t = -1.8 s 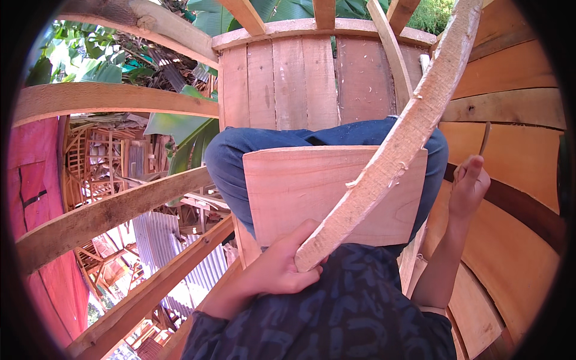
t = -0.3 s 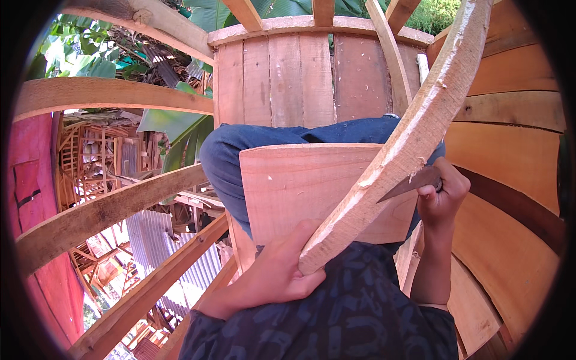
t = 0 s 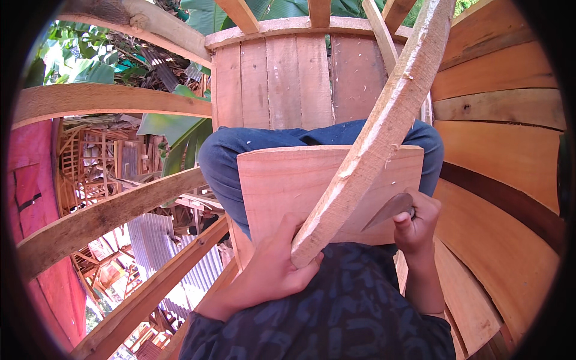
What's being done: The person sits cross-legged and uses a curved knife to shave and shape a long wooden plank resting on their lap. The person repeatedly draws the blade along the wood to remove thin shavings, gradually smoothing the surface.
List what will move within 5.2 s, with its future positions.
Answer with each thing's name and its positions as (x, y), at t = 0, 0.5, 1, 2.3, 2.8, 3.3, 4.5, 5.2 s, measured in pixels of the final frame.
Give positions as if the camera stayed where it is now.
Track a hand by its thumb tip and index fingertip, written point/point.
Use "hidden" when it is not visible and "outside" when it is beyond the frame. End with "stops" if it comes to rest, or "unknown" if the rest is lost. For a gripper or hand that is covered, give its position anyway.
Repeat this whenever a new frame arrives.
long curved wooden plank: (385, 135) (401, 139) (381, 134) (369, 134) (387, 134) (395, 133) (407, 135) (410, 135)
curved knife: (400, 205) (394, 204) (371, 216) (372, 201) (392, 192) (398, 194) (381, 250) (431, 230)
left hand: (320, 260)/(311, 223) (326, 263)/(315, 215) (324, 254)/(309, 207) (321, 250)/(300, 202) (325, 254)/(304, 204) (329, 254)/(312, 201) (330, 261)/(319, 210) (329, 265)/(322, 212)
right hand: (392, 213)/(401, 206) (375, 213)/(353, 200) (358, 230)/(385, 225) (353, 215)/(384, 208) (377, 208)/(411, 191) (383, 205)/(412, 196) (365, 276)/(369, 276) (403, 254)/(405, 255)

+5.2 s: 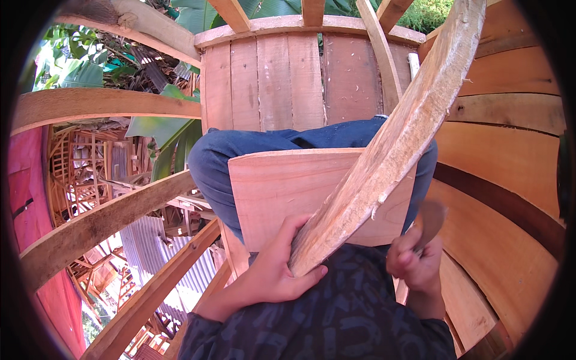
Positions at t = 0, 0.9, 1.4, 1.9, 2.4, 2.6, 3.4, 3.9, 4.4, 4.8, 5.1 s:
long curved wooden plank: (405, 139) (408, 144) (410, 140) (400, 137) (409, 136) (399, 135) (415, 136) (418, 136) (408, 127) (397, 126) (411, 129)
curved knife: (426, 234) (380, 239) (378, 236) (375, 231) (438, 232) (367, 251) (383, 229) (376, 236) (398, 246) (521, 220) (389, 219)
right hand: (398, 259)/(400, 259) (373, 271)/(373, 271) (369, 260)/(362, 268) (364, 261)/(360, 268) (417, 259)/(410, 264) (363, 275)/(364, 280) (373, 257)/(371, 256) (368, 265)/(365, 268) (388, 273)/(390, 273) (500, 219)/(481, 227) (382, 242)/(380, 247)

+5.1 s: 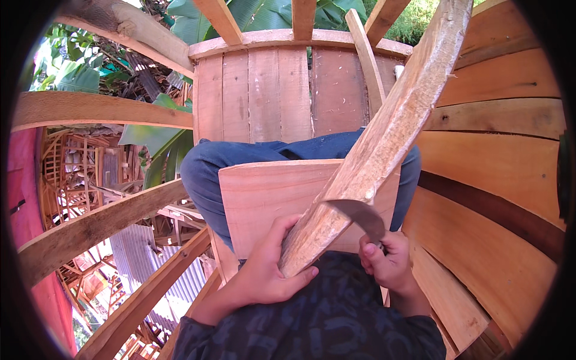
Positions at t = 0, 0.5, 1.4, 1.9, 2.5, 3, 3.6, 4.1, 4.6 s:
long curved wooden plank: (392, 139) (385, 140) (362, 130) (364, 123) (386, 132) (365, 126) (361, 123) (382, 128) (385, 138)
curved knife: (372, 225) (343, 244) (523, 217) (398, 143) (407, 144) (397, 171) (357, 202) (385, 183) (386, 178)
left hand: (314, 274)/(304, 220) (314, 270)/(301, 219) (305, 262)/(287, 217) (281, 244)/(260, 206) (298, 255)/(310, 236) (305, 240)/(303, 216) (306, 228)/(296, 208) (314, 234)/(298, 212) (311, 233)/(298, 203)
right hand: (365, 246)/(365, 252) (362, 251)/(360, 259) (513, 210)/(499, 215) (371, 160)/(371, 157) (382, 154)/(375, 150) (382, 180)/(379, 200) (348, 213)/(358, 214) (361, 198)/(363, 175) (349, 195)/(348, 183)

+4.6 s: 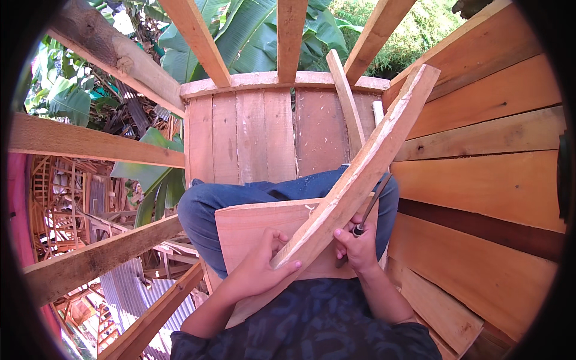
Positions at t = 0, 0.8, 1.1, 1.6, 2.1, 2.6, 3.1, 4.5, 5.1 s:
long curved wooden plank: (364, 175) (350, 155) (350, 160) (352, 160) (332, 151) (306, 125) (320, 145) (350, 151) (350, 149)
curved knife: (367, 211) (344, 212) (339, 207) (433, 164) (394, 155) (297, 195) (317, 220) (347, 192) (441, 146)
left hand: (302, 265)/(288, 239) (294, 264)/(280, 248) (294, 263)/(280, 249) (292, 267)/(276, 254) (285, 265)/(272, 254) (276, 257)/(257, 242) (278, 260)/(268, 249) (295, 261)/(279, 247) (293, 265)/(278, 251)
right hand: (334, 229)/(333, 218) (335, 223)/(337, 219) (331, 217)/(349, 221) (427, 168)/(425, 194) (388, 162)/(389, 182) (302, 209)/(315, 215) (313, 231)/(336, 233) (338, 201)/(366, 201) (435, 152)/(431, 179)

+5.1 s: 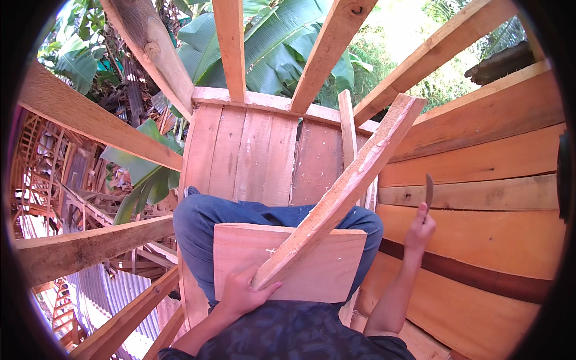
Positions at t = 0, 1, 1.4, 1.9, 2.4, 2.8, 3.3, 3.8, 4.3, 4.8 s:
long curved wooden plank: (349, 189) (347, 184) (311, 205) (292, 224) (287, 230) (286, 229) (289, 227) (293, 229) (296, 224) (298, 224)
curved knife: (428, 198) (344, 230) (334, 249) (373, 209) (329, 238) (315, 245) (407, 191) (377, 196) (305, 262) (297, 269)
left hand: (280, 285)/(267, 271) (276, 292)/(253, 276) (256, 313)/(243, 293) (239, 321)/(226, 304) (236, 328)/(209, 306) (235, 325)/(204, 297) (239, 323)/(207, 287) stops
right hand: (422, 202)/(414, 225) (314, 241)/(316, 238) (328, 258)/(336, 255) (369, 216)/(373, 233) (326, 245)/(344, 253) (312, 254)/(336, 261) (398, 197)/(397, 222) (372, 205)/(380, 224) (302, 266)/(328, 264) (295, 278)/(320, 276)

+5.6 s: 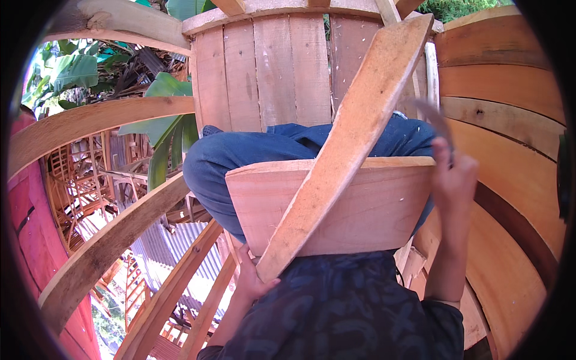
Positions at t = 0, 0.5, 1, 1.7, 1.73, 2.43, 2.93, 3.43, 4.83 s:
long curved wooden plank: (346, 148) (340, 143) (339, 140) (331, 129) (331, 128) (334, 129) (337, 132) (344, 134) (315, 117)
curved knife: (440, 128) (357, 197) (430, 141) (452, 151) (452, 149) (408, 178) (455, 84) (431, 89) (446, 152)
left hand: (282, 279)/(247, 243) (284, 278)/(250, 241) (284, 273)/(252, 239) (284, 271)/(255, 237) (284, 271)/(254, 237) (285, 267)/(254, 236) (287, 265)/(256, 233) (291, 267)/(256, 232) (289, 258)/(253, 229)
right hand: (431, 149)/(442, 171) (365, 196)/(394, 196) (428, 156)/(435, 170) (433, 157)/(431, 157) (433, 157)/(431, 156) (395, 191)/(412, 194) (450, 112)/(453, 143) (433, 108)/(442, 135) (430, 157)/(428, 170)

